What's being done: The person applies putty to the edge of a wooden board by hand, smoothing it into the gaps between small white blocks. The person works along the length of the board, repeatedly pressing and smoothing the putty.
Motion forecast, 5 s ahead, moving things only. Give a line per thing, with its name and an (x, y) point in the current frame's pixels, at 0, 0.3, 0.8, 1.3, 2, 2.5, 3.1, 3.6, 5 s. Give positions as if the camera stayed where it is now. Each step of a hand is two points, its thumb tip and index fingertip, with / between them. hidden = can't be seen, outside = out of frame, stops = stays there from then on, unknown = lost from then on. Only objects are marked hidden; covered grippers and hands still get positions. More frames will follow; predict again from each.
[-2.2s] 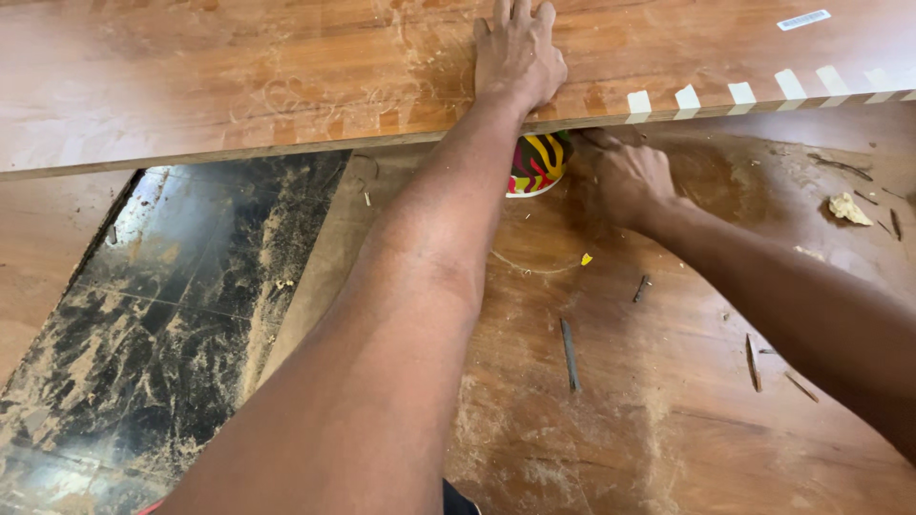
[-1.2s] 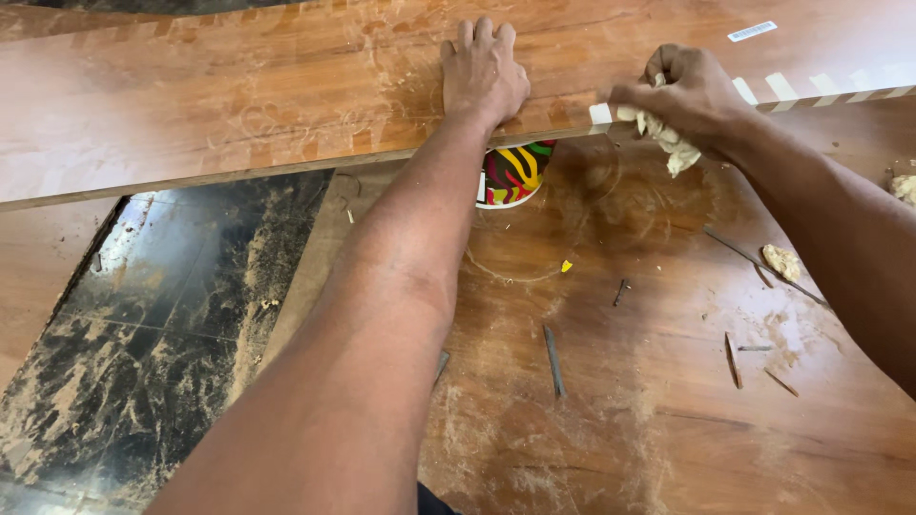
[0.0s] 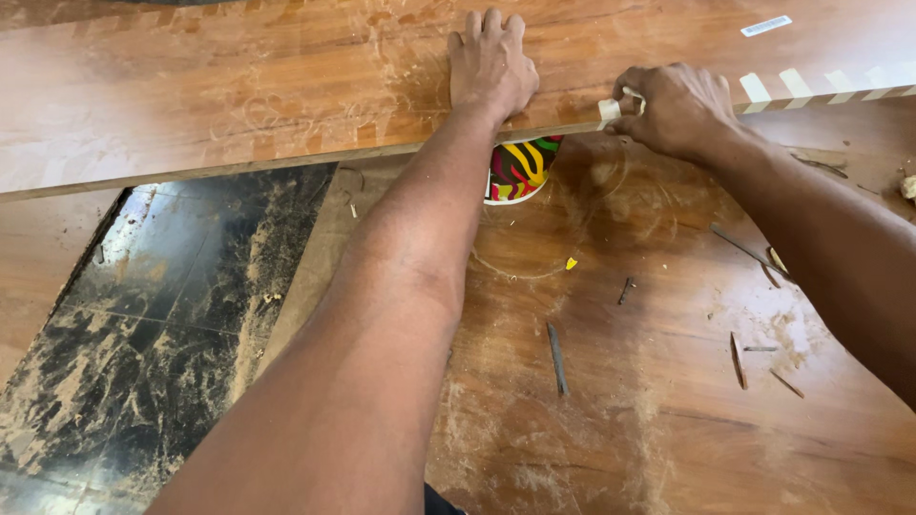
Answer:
crumpled wad of masking tape: (633, 100) (682, 154) (625, 90) (690, 164) (719, 136) (676, 84) (713, 117) hidden (673, 82)
right hand: (612, 130)/(622, 101) (611, 128)/(625, 112) (620, 106)/(620, 105) (612, 156)/(610, 152) (706, 157)/(709, 139) (651, 128)/(662, 84) (645, 117)/(665, 82) (670, 100)/(668, 88) (670, 102)/(663, 94)

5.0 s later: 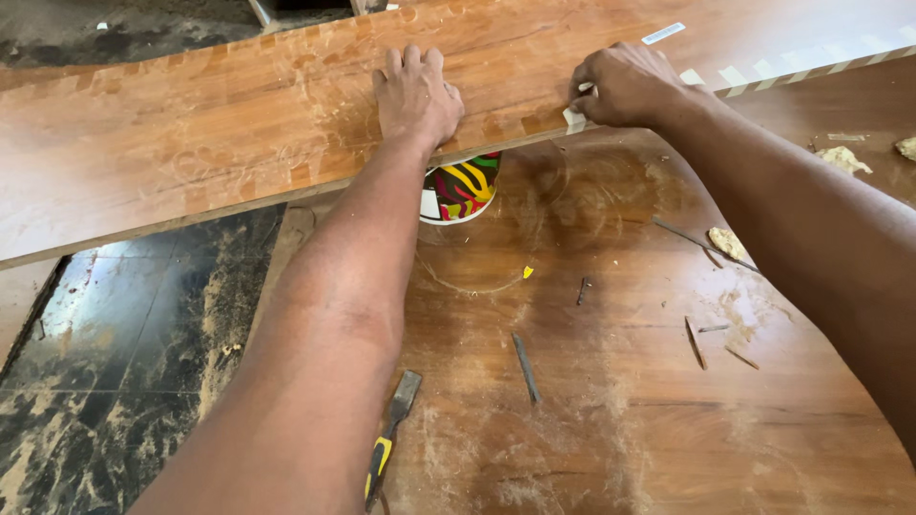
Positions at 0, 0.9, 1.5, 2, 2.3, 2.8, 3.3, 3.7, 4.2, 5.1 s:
long wooden board: (386, 94) (386, 94) (423, 77) (468, 78) (482, 94) (472, 91) (477, 86) stops
crumpled wad of masking tape: (585, 90) (630, 188) (645, 247) (707, 221) (743, 230) (732, 231) (708, 216) (701, 215) (725, 231) (679, 321)
left hand: (446, 88)/(431, 66) (488, 87)/(468, 82) (528, 134)/(538, 94) (477, 159)/(511, 114) (454, 168)/(491, 116) (452, 153)/(484, 116) (418, 148)/(457, 108) (409, 149)/(455, 106) (505, 133)/(468, 84) (500, 176)/(507, 130)
right hand: (585, 109)/(579, 101) (575, 189)/(564, 146) (591, 229)/(603, 226) (688, 175)/(676, 168) (750, 175)/(740, 182) (731, 170)/(731, 189) (716, 160)/(702, 160) (703, 161)/(692, 167) (695, 165)/(678, 178) (615, 292)/(655, 315)

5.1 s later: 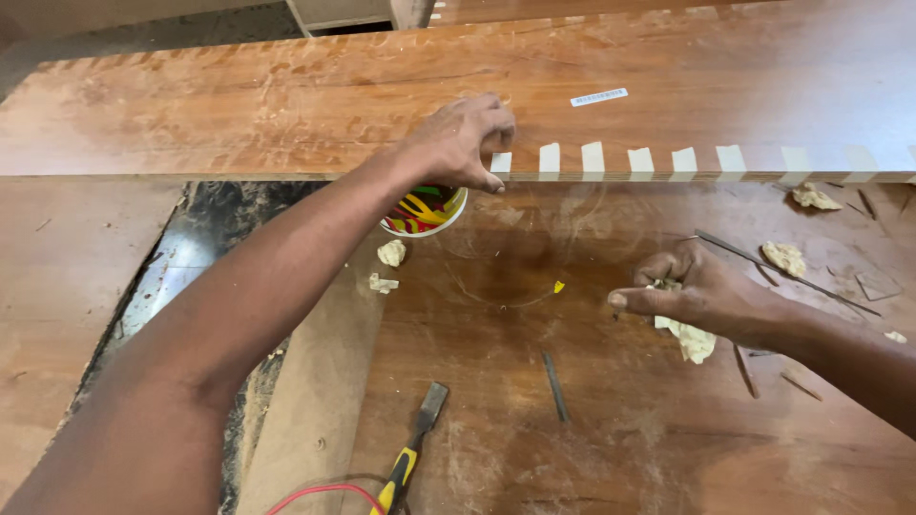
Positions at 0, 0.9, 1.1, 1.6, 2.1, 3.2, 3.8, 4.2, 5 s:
crumpled wad of masking tape: (687, 332) (572, 264) (537, 259) (510, 234) (515, 238) (576, 294) (573, 262) (563, 259) (560, 237)
left hand: (497, 190)/(501, 143) (497, 162)/(503, 156) (493, 155)/(490, 159) (493, 181)/(489, 180) (500, 195)/(492, 184) (540, 174)/(528, 144) (535, 148)/(535, 152) (531, 131)/(534, 129) (543, 149)/(535, 148)
right hand: (614, 303)/(663, 326) (551, 178)/(545, 219) (529, 187)/(514, 219) (509, 164)/(500, 180) (501, 195)/(508, 204) (554, 255)/(545, 232) (568, 204)/(561, 235) (557, 204)/(546, 230) (538, 180)/(534, 184)

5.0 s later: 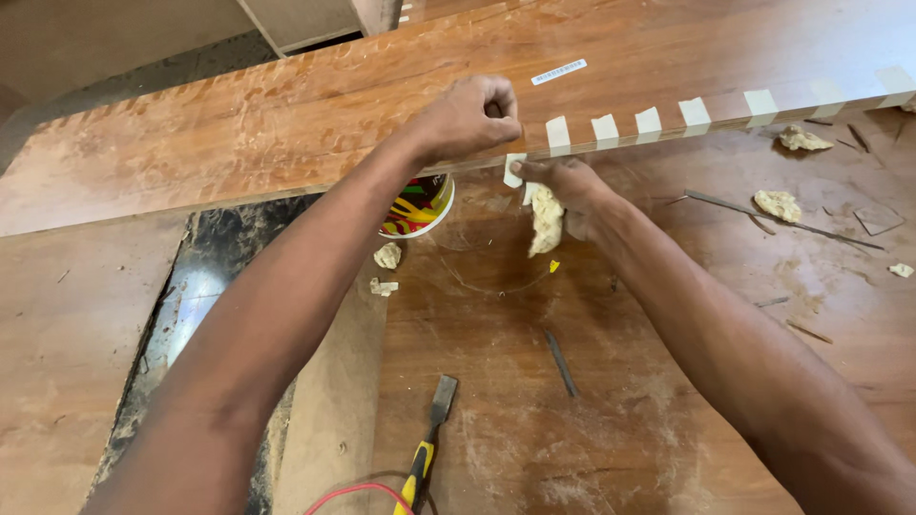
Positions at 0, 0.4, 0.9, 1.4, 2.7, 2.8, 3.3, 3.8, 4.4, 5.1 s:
crumpled wad of masking tape: (544, 219) (549, 225) (576, 255) (576, 252) (544, 202) (545, 200) (563, 210) (568, 212) (561, 199) (599, 221)
left hand: (511, 135)/(505, 135) (555, 166)/(548, 117) (571, 164)/(547, 124) (555, 159)/(527, 129) (538, 155)/(536, 130) (537, 161)/(537, 124) (561, 156)/(543, 159) (589, 157)/(587, 113) (592, 150)/(583, 125) (581, 117)/(580, 119)
right hand: (514, 166)/(512, 171) (522, 179)/(523, 183) (565, 211)/(568, 196) (575, 171)/(559, 217) (555, 123)/(536, 144) (548, 127)/(536, 143) (546, 155)/(544, 157) (546, 173)/(542, 171) (567, 153)/(560, 155) (626, 138)/(594, 176)

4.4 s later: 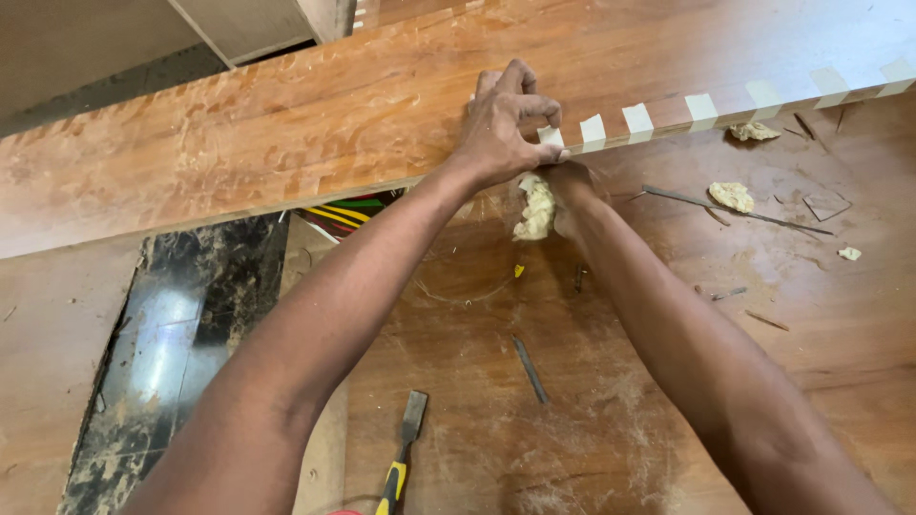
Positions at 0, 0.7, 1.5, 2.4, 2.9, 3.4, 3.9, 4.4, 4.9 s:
crumpled wad of masking tape: (535, 209) (571, 234) (579, 215) (574, 274) (564, 271) (561, 241) (554, 227) (593, 234) (591, 252)
left hand: (561, 161)/(551, 136) (549, 129)/(547, 130) (575, 156)/(575, 160) (538, 156)/(520, 138) (534, 157)/(519, 146) (534, 136)/(526, 145) (531, 210)/(534, 197) (527, 147)/(524, 141) (599, 155)/(588, 113)
right hand: (539, 162)/(532, 165) (594, 149)/(564, 188) (559, 154)/(555, 165) (565, 234)/(559, 237) (564, 235)/(551, 227) (578, 164)/(552, 192) (543, 171)/(532, 168) (602, 186)/(595, 176) (608, 207)/(588, 209)

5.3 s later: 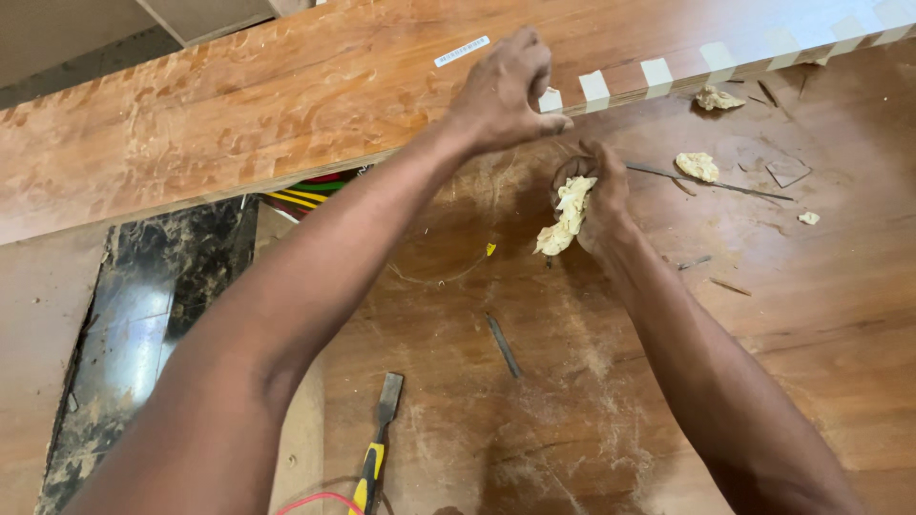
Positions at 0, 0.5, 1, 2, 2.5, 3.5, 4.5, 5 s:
crumpled wad of masking tape: (567, 216) (566, 175) (563, 181) (570, 213) (574, 210) (594, 167) (598, 186) (570, 190)
left hand: (552, 115)/(529, 95) (537, 81)/(543, 72) (540, 120)/(540, 125) (583, 122)/(599, 61) (576, 100)/(573, 67) (561, 69)/(555, 70) (576, 138)/(563, 132) (633, 106)/(652, 44)
right hand: (589, 142)/(565, 179) (591, 89)/(566, 114) (557, 100)/(543, 119) (571, 167)/(569, 147) (579, 156)/(564, 165) (603, 76)/(585, 108) (594, 128)/(585, 110) (584, 147)/(577, 150)

